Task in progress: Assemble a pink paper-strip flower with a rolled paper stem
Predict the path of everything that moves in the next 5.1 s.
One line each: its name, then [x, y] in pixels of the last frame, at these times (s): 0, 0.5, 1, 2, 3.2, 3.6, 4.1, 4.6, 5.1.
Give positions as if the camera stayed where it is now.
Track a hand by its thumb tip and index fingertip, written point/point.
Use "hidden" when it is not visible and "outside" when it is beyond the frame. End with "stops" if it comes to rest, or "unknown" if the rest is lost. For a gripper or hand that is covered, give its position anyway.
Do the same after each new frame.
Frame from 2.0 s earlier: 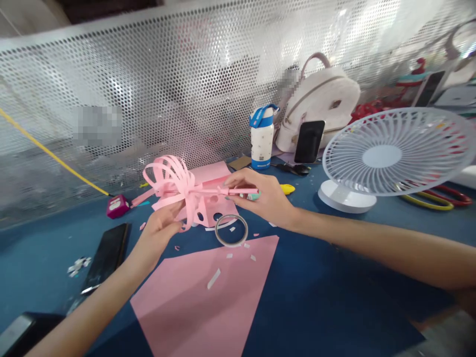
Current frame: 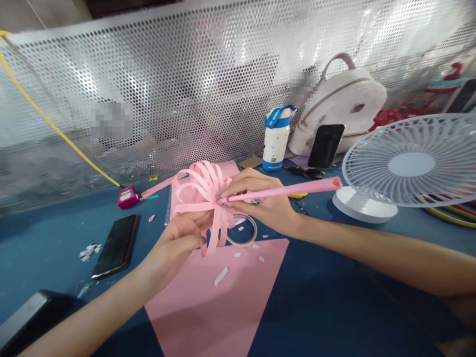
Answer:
left hand: [209, 243]/[211, 254] [207, 242]/[203, 246] [209, 245]/[210, 250] [210, 241]/[208, 245] [216, 217]/[210, 213] [214, 224]/[214, 226] [214, 224]/[214, 215] [217, 230]/[217, 227] [214, 217]/[218, 221]
right hand: [226, 203]/[222, 201] [222, 208]/[221, 205] [224, 204]/[223, 207] [223, 212]/[219, 209] [219, 217]/[221, 203] [225, 217]/[229, 204] [223, 217]/[233, 207] [222, 222]/[234, 205] [220, 216]/[231, 205]

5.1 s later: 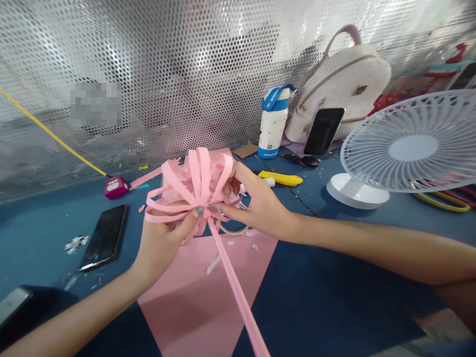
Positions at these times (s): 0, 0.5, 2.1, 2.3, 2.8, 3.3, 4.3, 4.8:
left hand: [205, 207]/[209, 210] [205, 209]/[207, 211] [206, 211]/[208, 205] [204, 206]/[206, 205] [204, 215]/[210, 215] [206, 211]/[207, 211] [207, 211]/[206, 223] [206, 213]/[208, 212]
right hand: [211, 205]/[223, 193] [213, 207]/[224, 194] [214, 207]/[210, 188] [215, 210]/[211, 195] [218, 209]/[216, 200] [213, 205]/[215, 199] [214, 213]/[216, 205] [214, 212]/[218, 206]

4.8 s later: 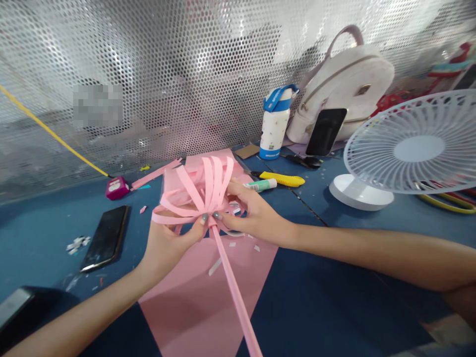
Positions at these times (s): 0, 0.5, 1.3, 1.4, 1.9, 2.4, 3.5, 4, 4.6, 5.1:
pink paper-strip flower with rolled stem: [204, 200] [198, 197] [193, 196] [192, 195] [190, 193] [191, 194] [201, 204] [200, 204] [197, 196] [187, 186]
left hand: [208, 214]/[210, 213] [197, 203]/[199, 208] [197, 205]/[198, 207] [196, 206]/[196, 207] [193, 204]/[198, 208] [195, 206]/[200, 210] [205, 219]/[208, 231] [204, 219]/[208, 231] [201, 214]/[209, 222] [191, 191]/[189, 197]
right hand: [216, 213]/[220, 207] [240, 179]/[232, 171] [233, 204]/[219, 201] [232, 201]/[221, 196] [230, 191]/[226, 190] [235, 199]/[224, 201] [222, 215]/[237, 205] [219, 219]/[234, 199] [225, 202]/[232, 195] [235, 217]/[231, 223]

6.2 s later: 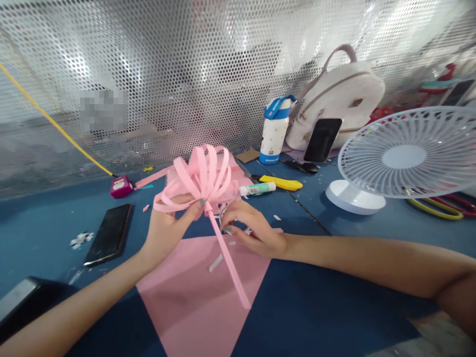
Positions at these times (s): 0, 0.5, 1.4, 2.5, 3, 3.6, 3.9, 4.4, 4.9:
pink paper-strip flower with rolled stem: [201, 184] [203, 180] [208, 175] [211, 193] [217, 196] [215, 197] [215, 198] [216, 195] [233, 158]
left hand: [202, 200]/[204, 211] [191, 199]/[202, 194] [141, 166]/[165, 111] [181, 162]/[201, 134] [190, 155]/[206, 144] [189, 157]/[203, 147] [187, 157]/[206, 150] [184, 163]/[203, 141] [204, 200]/[211, 194]
right hand: [228, 226]/[224, 232] [214, 251]/[216, 241] [219, 232]/[224, 243] [228, 245]/[234, 255] [227, 246]/[235, 257] [228, 248]/[236, 258] [228, 246]/[236, 257] [228, 244]/[235, 255] [239, 227]/[237, 232]

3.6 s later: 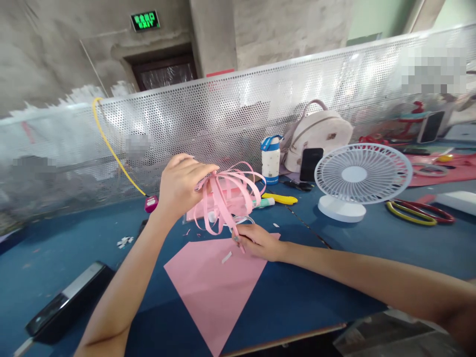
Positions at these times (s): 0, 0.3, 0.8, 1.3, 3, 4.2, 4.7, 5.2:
pink paper-strip flower with rolled stem: [225, 198] [225, 198] [226, 197] [236, 177] [218, 182] [235, 181] [226, 184] [227, 181]
left hand: [212, 175]/[219, 170] [211, 174]/[221, 171] [210, 177]/[219, 167] [219, 201]/[223, 199] [213, 175]/[218, 177] [244, 197]/[245, 207] [236, 200]/[239, 199] [238, 196]/[239, 202]
right hand: [235, 236]/[241, 246] [235, 236]/[241, 246] [235, 234]/[241, 245] [241, 219]/[242, 228] [237, 232]/[241, 243] [244, 219]/[245, 230] [244, 216]/[251, 230] [241, 215]/[242, 226]

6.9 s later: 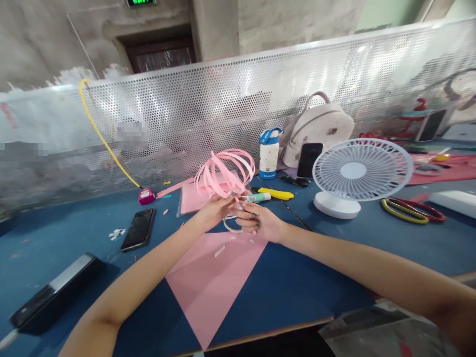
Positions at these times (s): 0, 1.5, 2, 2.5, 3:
pink paper-strip flower with rolled stem: [225, 177] [228, 179] [220, 171] [212, 175] [214, 176]
left hand: [237, 195]/[240, 197] [237, 194]/[244, 196] [228, 189]/[231, 190] [206, 182]/[206, 176] [207, 185]/[209, 182]
right hand: [238, 204]/[244, 212] [238, 203]/[246, 211] [235, 210]/[232, 208] [229, 146]/[221, 133] [229, 168]/[219, 157]

